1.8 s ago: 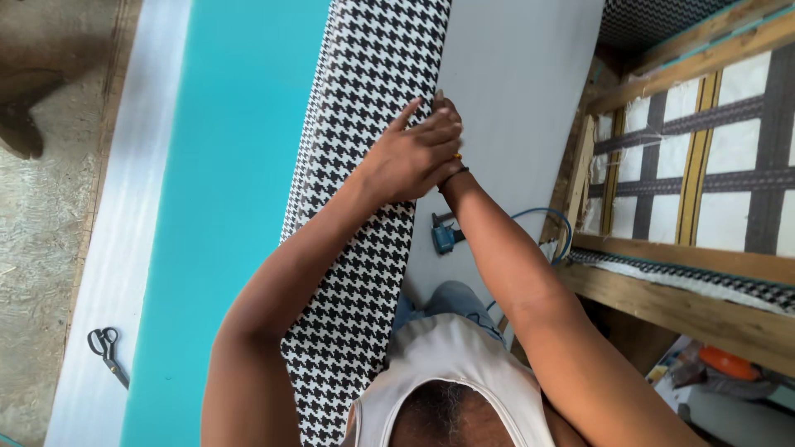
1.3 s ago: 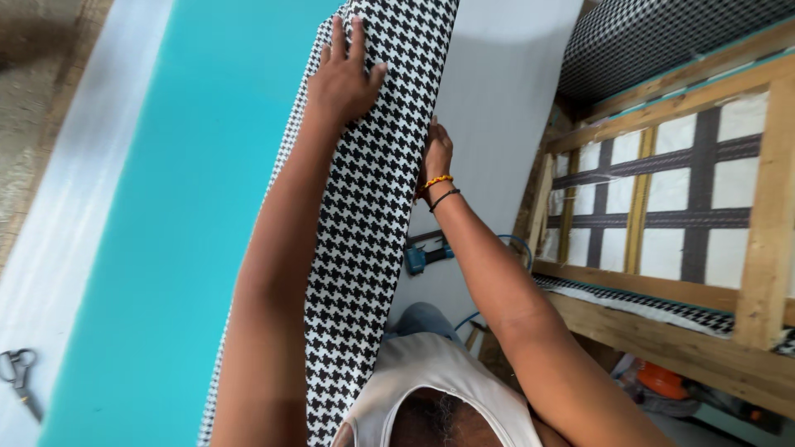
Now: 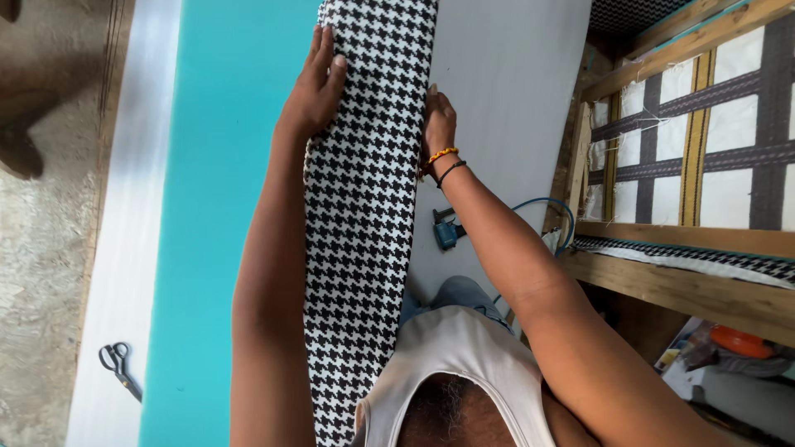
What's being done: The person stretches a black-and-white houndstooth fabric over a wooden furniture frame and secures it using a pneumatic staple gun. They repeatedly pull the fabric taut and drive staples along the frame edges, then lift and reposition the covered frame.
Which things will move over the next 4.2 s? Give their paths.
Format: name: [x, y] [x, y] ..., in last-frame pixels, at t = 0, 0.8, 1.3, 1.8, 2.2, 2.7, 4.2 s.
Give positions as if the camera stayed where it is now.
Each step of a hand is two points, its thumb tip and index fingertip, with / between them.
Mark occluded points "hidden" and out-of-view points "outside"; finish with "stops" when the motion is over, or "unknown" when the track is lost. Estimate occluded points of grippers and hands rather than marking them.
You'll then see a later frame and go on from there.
blue pneumatic staple gun: [447, 231] [447, 231] [447, 231] [447, 231] [447, 231] [451, 235] [409, 154]
black-and-white houndstooth fabric: [363, 199] [359, 216] [349, 231] [352, 203] [355, 224] [363, 204] [382, 212]
left hand: [348, 49]/[329, 17] [379, 105]/[352, 57] [391, 153]/[390, 115] [384, 60]/[367, 18] [396, 115]/[405, 85] [385, 138]/[389, 105] [378, 149]/[385, 85]
right hand: [434, 70]/[413, 83] [417, 87]/[403, 106] [413, 92]/[402, 111] [410, 93]/[396, 98] [401, 101]/[386, 100] [459, 226]/[457, 221] [420, 171]/[420, 167]

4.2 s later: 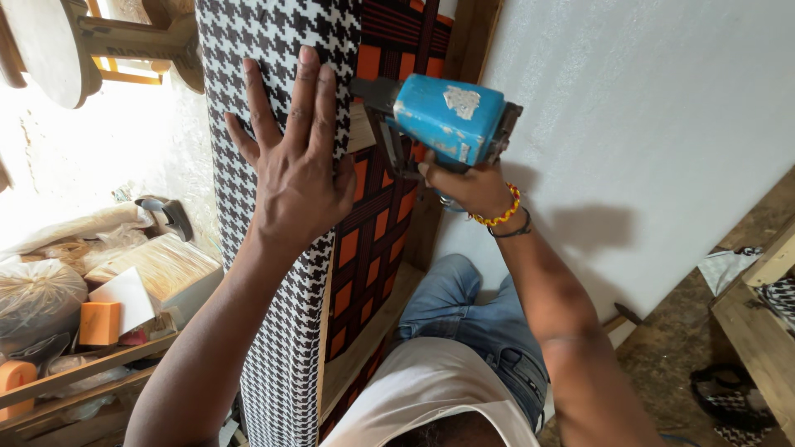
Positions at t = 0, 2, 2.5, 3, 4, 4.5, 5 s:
blue pneumatic staple gun: [441, 127] [501, 254] stops
black-and-white houndstooth fabric: [292, 267] [327, 286] [338, 273] [338, 273] [353, 274] [332, 252] [332, 265]
right hand: [424, 172]/[426, 165] [361, 173]/[366, 161] [369, 147]/[368, 139] [361, 135]/[367, 172] [373, 135]/[370, 142] [386, 168]/[368, 128] [388, 131]/[367, 131]

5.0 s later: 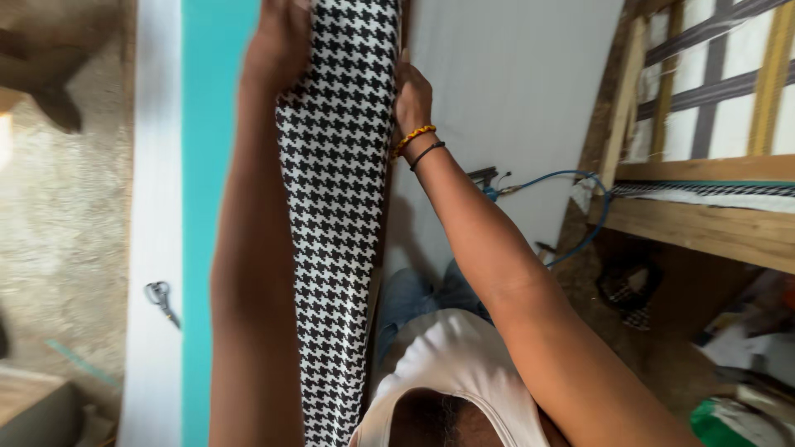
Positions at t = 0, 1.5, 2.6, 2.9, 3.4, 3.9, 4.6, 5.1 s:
blue pneumatic staple gun: [487, 186] [473, 181] [459, 203] [472, 175] [472, 69] [441, 79] [448, 114] [474, 200]
black-and-white houndstooth fabric: [338, 199] [321, 125] [318, 132] [319, 145] [309, 151] [295, 146] [293, 162] [352, 211]
left hand: [321, 12]/outside [370, 104]/[373, 61] [383, 84]/[400, 26] [386, 85]/[404, 29] [368, 90]/[381, 22] [351, 99]/[365, 34] [339, 97]/[367, 23] [394, 116]/[366, 40]
right hand: [407, 37]/[377, 53] [467, 186]/[465, 186] [457, 226]/[460, 216] [468, 188]/[468, 177] [450, 115]/[444, 97] [415, 124]/[413, 117] [433, 152]/[437, 127] [473, 216]/[469, 201]

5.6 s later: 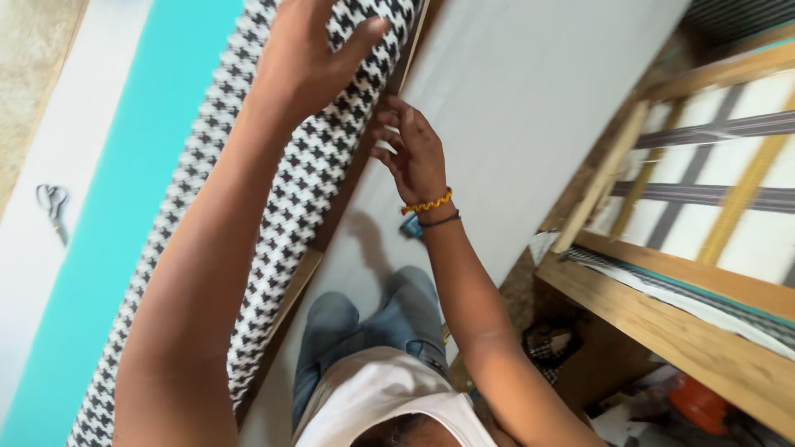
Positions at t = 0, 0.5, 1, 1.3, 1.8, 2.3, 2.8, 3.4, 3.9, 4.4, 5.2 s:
blue pneumatic staple gun: [411, 226] [411, 226] [411, 226] [411, 226] [411, 226] [411, 226] [411, 226] [411, 226] [411, 226] [411, 226] [433, 228]
black-and-white houndstooth fabric: [298, 192] [287, 221] [275, 250] [277, 253] [280, 256] [289, 219] [288, 212] [292, 226] [258, 194] [231, 221] [167, 289]
left hand: [376, 35]/outside [244, 103]/[255, 62] [254, 93]/[270, 47] [261, 92]/[276, 44] [258, 94]/[277, 50] [253, 36]/outside [288, 24]/outside [364, 76]/[356, 26] [298, 19]/outside [348, 115]/[364, 65] [320, 143]/[345, 103]
right hand: [409, 114]/[389, 105] [395, 58]/[378, 62] [394, 74]/[381, 71] [396, 74]/[387, 69] [409, 72]/[384, 66] [422, 66]/[399, 110] [412, 80]/[392, 112] [404, 88]/[378, 106] [387, 84]/[359, 94] [359, 94]/[328, 102] [429, 227]/[436, 222]

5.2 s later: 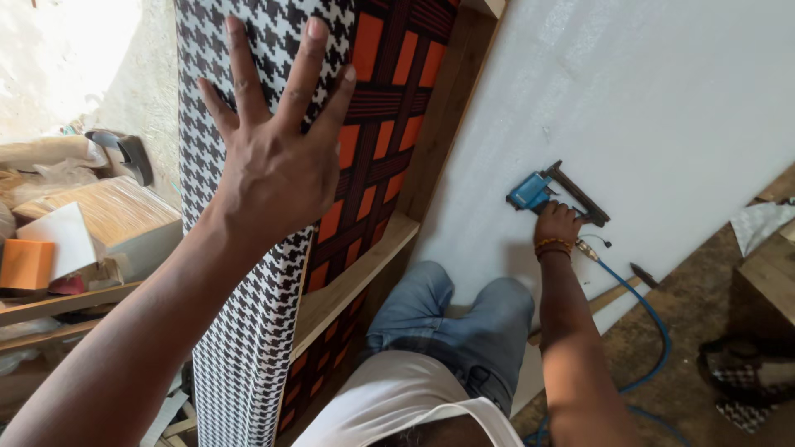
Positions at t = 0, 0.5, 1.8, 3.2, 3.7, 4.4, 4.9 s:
blue pneumatic staple gun: [550, 196] [524, 126] [435, 149] [520, 249] stops
black-and-white houndstooth fabric: [255, 273] [274, 284] [268, 278] [306, 289] [275, 285] [218, 320] [258, 293]
left hand: [322, 140]/[346, 81] [336, 139]/[359, 83] [337, 139]/[349, 45] unknown
right hand: [546, 195]/[556, 188] [495, 161]/[502, 145] [416, 178]/[412, 147] [445, 214]/[450, 200] [399, 121]/[409, 122] [372, 106]/[368, 146] [395, 106]/[386, 127]

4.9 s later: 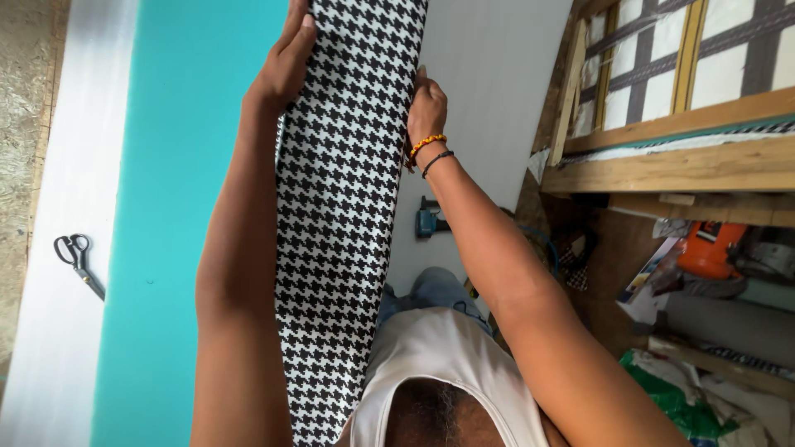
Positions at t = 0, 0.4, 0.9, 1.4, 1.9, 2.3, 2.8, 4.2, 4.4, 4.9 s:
blue pneumatic staple gun: [431, 221] [431, 221] [431, 221] [431, 221] [443, 218] [440, 221] [423, 154] [394, 131] [392, 133] [424, 223]
black-and-white houndstooth fabric: [342, 199] [338, 206] [346, 193] [327, 197] [299, 208] [298, 272] [293, 253] [301, 234] [299, 234] [313, 232]
left hand: [316, 8]/outside [321, 44]/[308, 2] [340, 6]/outside [399, 97]/[409, 56] [376, 115]/[393, 75] [369, 120]/[372, 55] [366, 119]/[375, 54] [360, 119]/[373, 48] [356, 120]/[372, 46] [385, 119]/[389, 69]
right hand: [423, 47]/[400, 76] [418, 58]/[400, 90] [418, 61]/[396, 83] [369, 88]/[373, 81] [427, 223]/[437, 212] [437, 221]/[437, 216] [422, 176]/[420, 162] [392, 163]/[393, 142] [384, 166]/[386, 157] [431, 237]/[426, 220]

